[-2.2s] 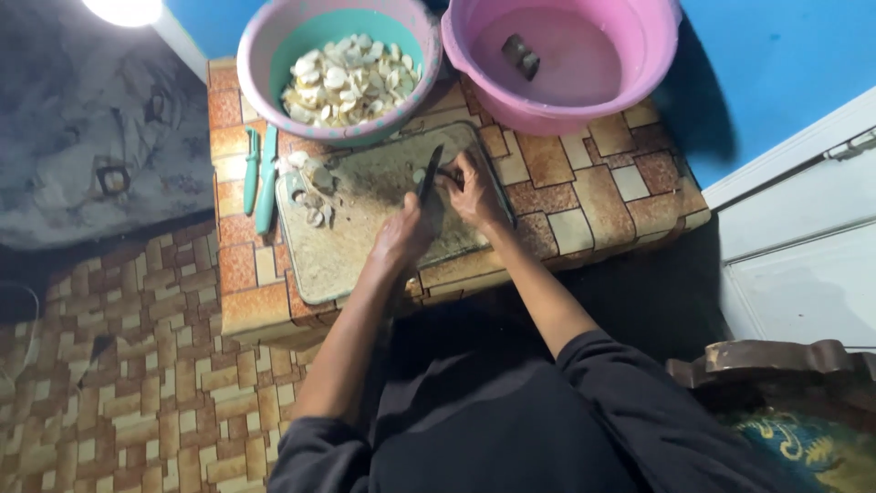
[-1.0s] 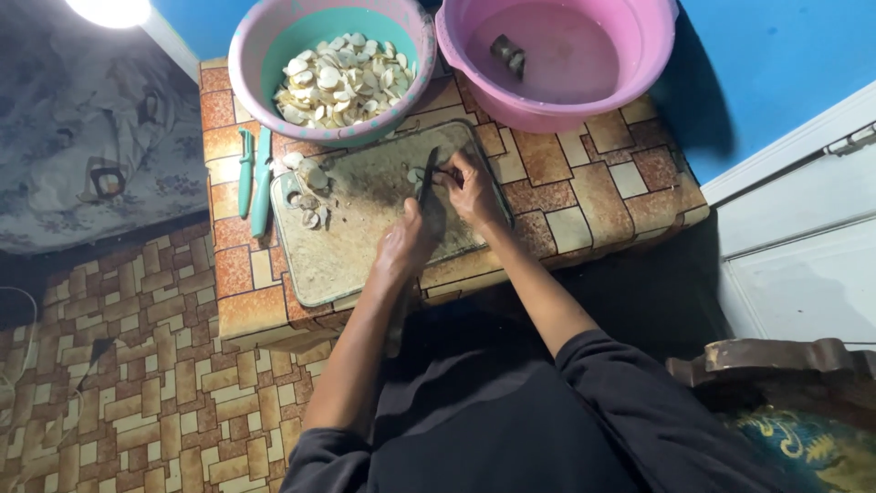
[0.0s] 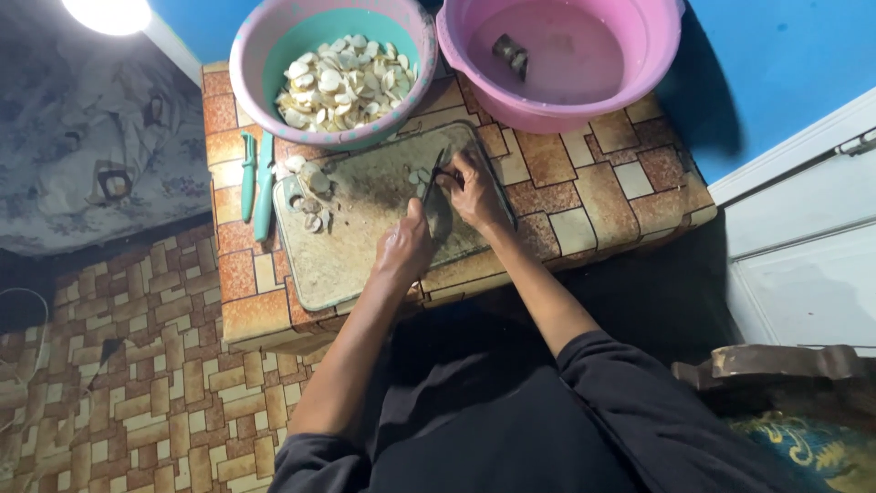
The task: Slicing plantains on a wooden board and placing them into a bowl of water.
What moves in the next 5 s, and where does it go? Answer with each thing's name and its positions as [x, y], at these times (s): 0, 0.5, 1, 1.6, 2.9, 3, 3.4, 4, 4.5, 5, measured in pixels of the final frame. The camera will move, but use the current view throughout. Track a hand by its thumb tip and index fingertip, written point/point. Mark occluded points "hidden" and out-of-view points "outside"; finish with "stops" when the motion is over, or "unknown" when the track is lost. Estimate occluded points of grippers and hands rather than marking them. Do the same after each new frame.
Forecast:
large dark knife with wooden handle: [419, 222] [413, 238] [421, 242] [413, 231] [418, 242] [419, 246] [425, 232] [416, 239] [420, 230] [418, 230]
left hand: [423, 237]/[420, 219] [428, 250]/[416, 233] [426, 258]/[426, 244] [419, 252]/[414, 233] [429, 263]/[421, 244] [429, 269]/[421, 249] [433, 243]/[428, 228] [421, 257]/[419, 239] [423, 246]/[422, 233] [433, 242]/[423, 223]

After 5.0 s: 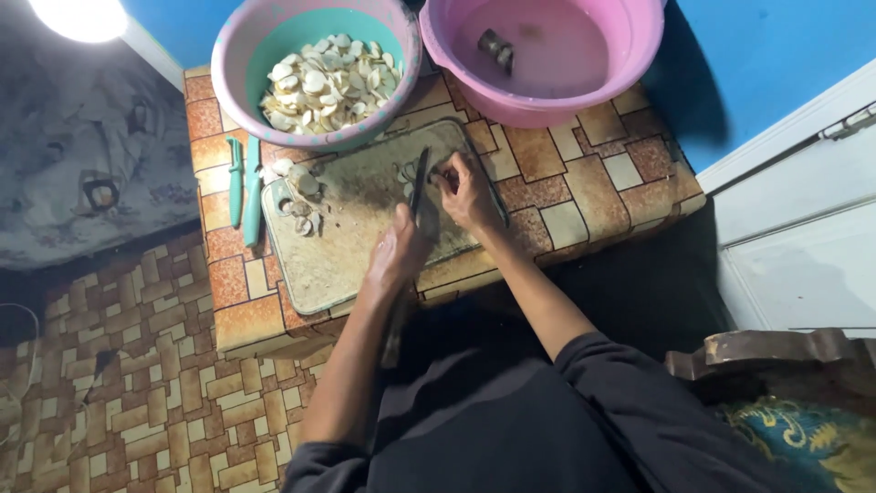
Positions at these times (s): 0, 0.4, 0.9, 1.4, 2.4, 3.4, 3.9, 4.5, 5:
large dark knife with wooden handle: [411, 233] [414, 251] [419, 219] [414, 245] [423, 219] [417, 233] [413, 232] [419, 245] [423, 218]
left hand: [426, 244]/[415, 225] [417, 270]/[417, 253] [430, 238]/[420, 214] [436, 268]/[418, 247] [431, 230]/[425, 217] [424, 255]/[417, 239] [429, 239]/[417, 226] [425, 265]/[424, 248] [435, 233]/[426, 215]

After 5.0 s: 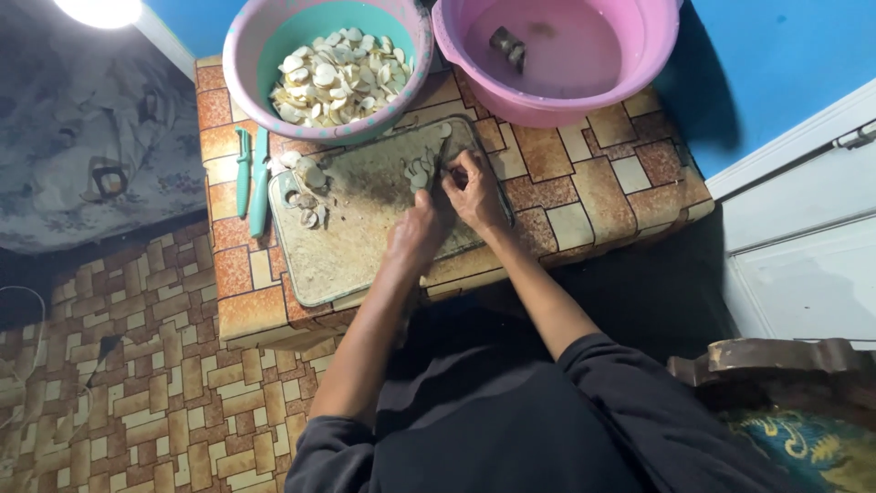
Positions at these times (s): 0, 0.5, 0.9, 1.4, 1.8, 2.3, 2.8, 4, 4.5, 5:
large dark knife with wooden handle: [426, 212] [416, 240] [422, 219] [415, 234] [420, 232] [429, 209] [403, 221] [373, 234] [365, 244] [380, 257]
left hand: [437, 228]/[428, 210] [424, 265]/[417, 244] [430, 239]/[420, 217] [424, 252]/[423, 232] [431, 255]/[425, 237] [439, 221]/[432, 206] [419, 237]/[412, 205] [387, 238]/[374, 217] [366, 250]/[363, 242] [377, 253]/[380, 249]
right hand: [444, 172]/[451, 166] [445, 169]/[451, 165] [442, 173]/[451, 169] [446, 176]/[453, 170] [443, 174]/[452, 168] [444, 174]/[453, 166] [456, 173]/[464, 153] [457, 172]/[465, 153] [454, 169]/[456, 150] [432, 189]/[404, 177]

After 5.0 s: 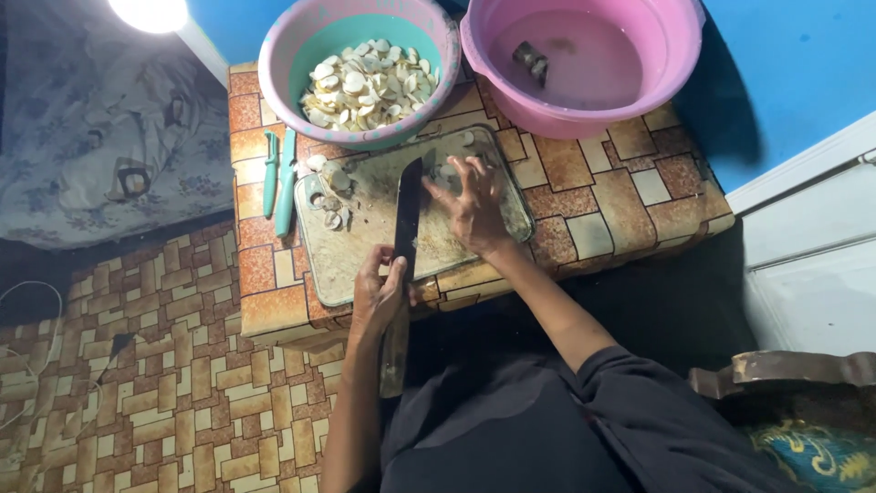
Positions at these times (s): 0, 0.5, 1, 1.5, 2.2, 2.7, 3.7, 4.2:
large dark knife with wooden handle: [404, 260] [371, 253] [372, 252] [374, 253] [373, 252] [367, 248] [373, 253] [372, 256]
handful of plantain slices: [438, 183] [438, 183] [438, 183] [434, 181] [429, 178] [373, 35] hidden hidden
few leftover plantain slices: hidden hidden hidden hidden hidden [429, 183] [449, 186] [402, 59]
left hand: [401, 256]/[404, 253] [368, 255]/[371, 251] [364, 258]/[370, 257] [366, 260]/[372, 258] [365, 257]/[371, 258] [367, 257]/[367, 262] stops
right hand: [455, 196]/[429, 183] [487, 179]/[479, 176] [485, 157]/[482, 152] [438, 207]/[454, 182] [437, 188]/[427, 184] [369, 55]/[374, 43] [454, 199]/[441, 192] [397, 67]/[397, 58]

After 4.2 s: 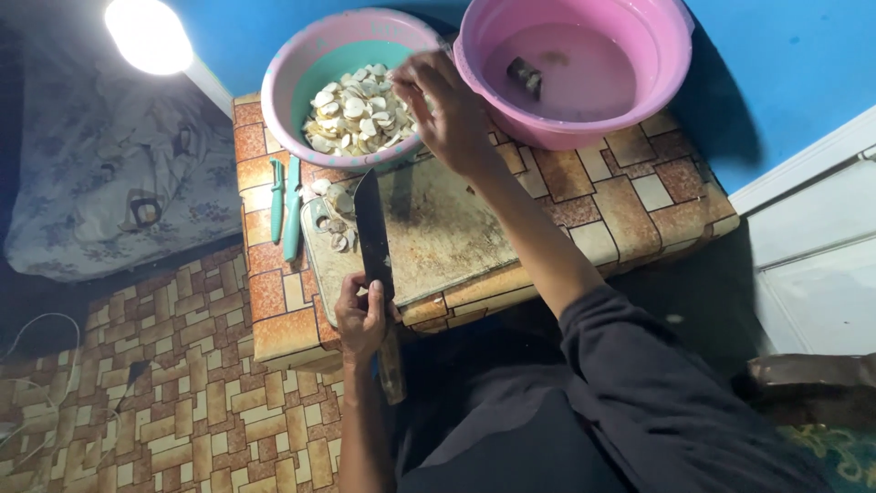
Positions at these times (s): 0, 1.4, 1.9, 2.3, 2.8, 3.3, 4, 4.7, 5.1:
large dark knife with wooden handle: [379, 274] [433, 298] [431, 301] [436, 282] [435, 278] [441, 259] [445, 282] [449, 283] [448, 275]
small plantain piece: hidden [487, 186] [477, 195] [478, 196] [480, 198] stops
left hand: [376, 281]/[375, 283] [440, 302]/[434, 296] [430, 292]/[433, 287] [441, 286]/[435, 275] [439, 276]/[436, 270] [448, 256]/[439, 249] [451, 298]/[443, 282] [454, 296]/[448, 286] [450, 291]/[452, 279]
right hand: [397, 91]/[397, 83] [487, 189]/[489, 179] [469, 203]/[468, 191] [471, 203]/[470, 190] [471, 206]/[474, 194] [472, 210]/[475, 200] [473, 206]/[477, 198] [465, 205]/[472, 197] [465, 205]/[472, 200]

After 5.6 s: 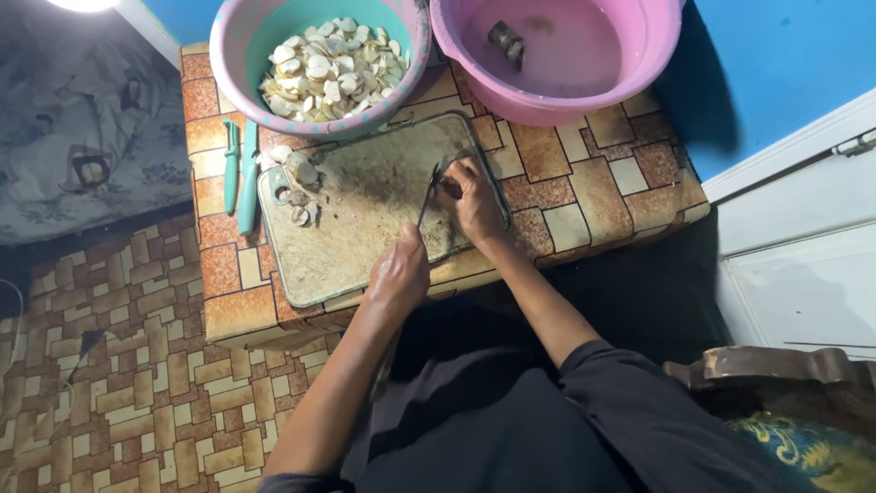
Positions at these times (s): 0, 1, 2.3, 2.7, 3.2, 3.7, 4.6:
large dark knife with wooden handle: [413, 246] [413, 264] [422, 236] [420, 268] [418, 268] [421, 247] [388, 212]
left hand: [416, 262]/[417, 251] [433, 276]/[417, 258] [433, 254]/[426, 235] [428, 283]/[424, 264] [423, 282]/[422, 266] [431, 265]/[426, 243] [397, 220]/[400, 201]

